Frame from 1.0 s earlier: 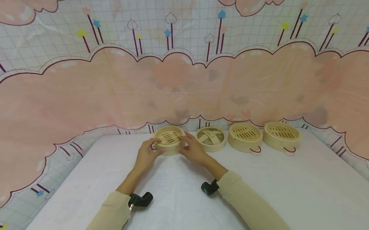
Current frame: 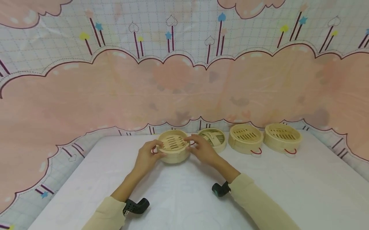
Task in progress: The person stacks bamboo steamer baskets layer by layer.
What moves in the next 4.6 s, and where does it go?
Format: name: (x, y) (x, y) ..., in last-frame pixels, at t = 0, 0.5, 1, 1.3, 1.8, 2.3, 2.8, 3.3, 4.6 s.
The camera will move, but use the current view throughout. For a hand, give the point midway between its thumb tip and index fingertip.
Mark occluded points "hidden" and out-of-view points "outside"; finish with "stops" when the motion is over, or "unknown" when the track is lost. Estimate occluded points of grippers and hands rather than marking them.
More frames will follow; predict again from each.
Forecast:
bamboo steamer basket with red handles: (174, 146) (176, 150) (181, 157) (184, 161) (190, 167) (192, 170) stops
left hand: (161, 151) (160, 155) (164, 162) (167, 165) (173, 171) stops
right hand: (182, 144) (184, 149) (191, 157) (194, 162) (200, 169) (202, 173) (202, 174) (204, 168) (245, 138)

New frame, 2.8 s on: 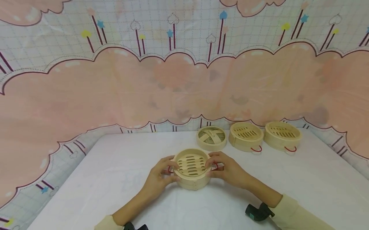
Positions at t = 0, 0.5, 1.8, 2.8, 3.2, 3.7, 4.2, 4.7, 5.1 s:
right hand: (203, 171) (205, 165) (245, 136) (249, 140) (248, 141) (249, 142) (250, 141) (252, 138) (252, 137)

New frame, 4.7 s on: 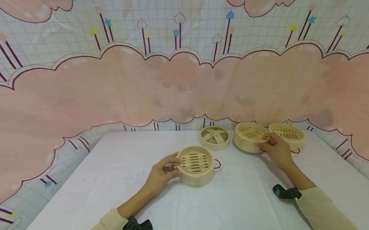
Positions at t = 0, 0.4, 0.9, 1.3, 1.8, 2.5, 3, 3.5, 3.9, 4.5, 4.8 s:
bamboo steamer basket with red handles: (196, 165) (196, 165) (196, 165) (196, 165) (196, 165) (196, 165) (196, 165) (196, 165) (196, 165) (197, 176) (197, 178)
bamboo steamer basket with red handles: (251, 137) (250, 134) (245, 133) (240, 132) (234, 131) (223, 132) (212, 133) (206, 138) (202, 145) (198, 149) (197, 151)
left hand: (178, 167) (178, 167) (178, 167) (178, 167) (178, 167) (178, 167) (177, 167) (177, 166) (176, 163) (174, 159) (173, 159)
right hand: (256, 140) (256, 138) (252, 137) (247, 135) (242, 135) (232, 136) (223, 138) (218, 142) (214, 147) (211, 151) (210, 153)

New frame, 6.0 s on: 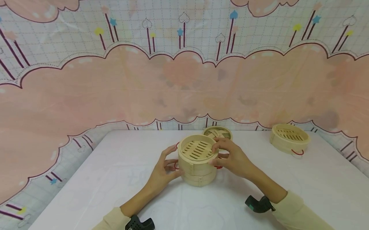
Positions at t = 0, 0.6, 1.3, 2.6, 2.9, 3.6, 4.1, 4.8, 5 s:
right hand: (208, 158) (210, 152) (210, 151) (212, 150) (213, 150) (213, 150) (214, 150) (229, 135) (238, 131)

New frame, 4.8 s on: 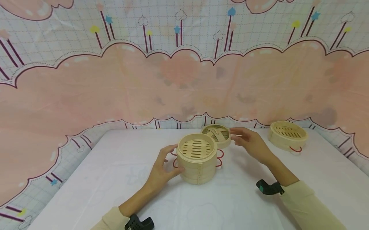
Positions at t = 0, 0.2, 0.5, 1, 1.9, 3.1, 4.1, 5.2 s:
bamboo steamer basket with red handles: (288, 135) (288, 135) (288, 135) (288, 135) (287, 135) (281, 136) (267, 123) (246, 119)
right hand: (227, 133) (236, 130) (254, 129) (271, 129) (286, 137) (281, 138) (271, 128) (254, 123)

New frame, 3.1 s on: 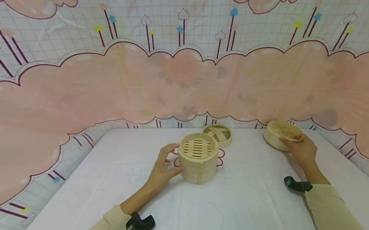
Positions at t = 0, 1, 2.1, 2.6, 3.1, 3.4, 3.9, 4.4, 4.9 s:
bamboo steamer basket with red handles: (283, 135) (269, 123) (248, 118) (234, 118) (218, 121) (215, 122) (210, 128) (205, 133) (201, 138)
right hand: (283, 138) (273, 127) (256, 123) (242, 123) (227, 124) (224, 126) (219, 132) (216, 135) (212, 139)

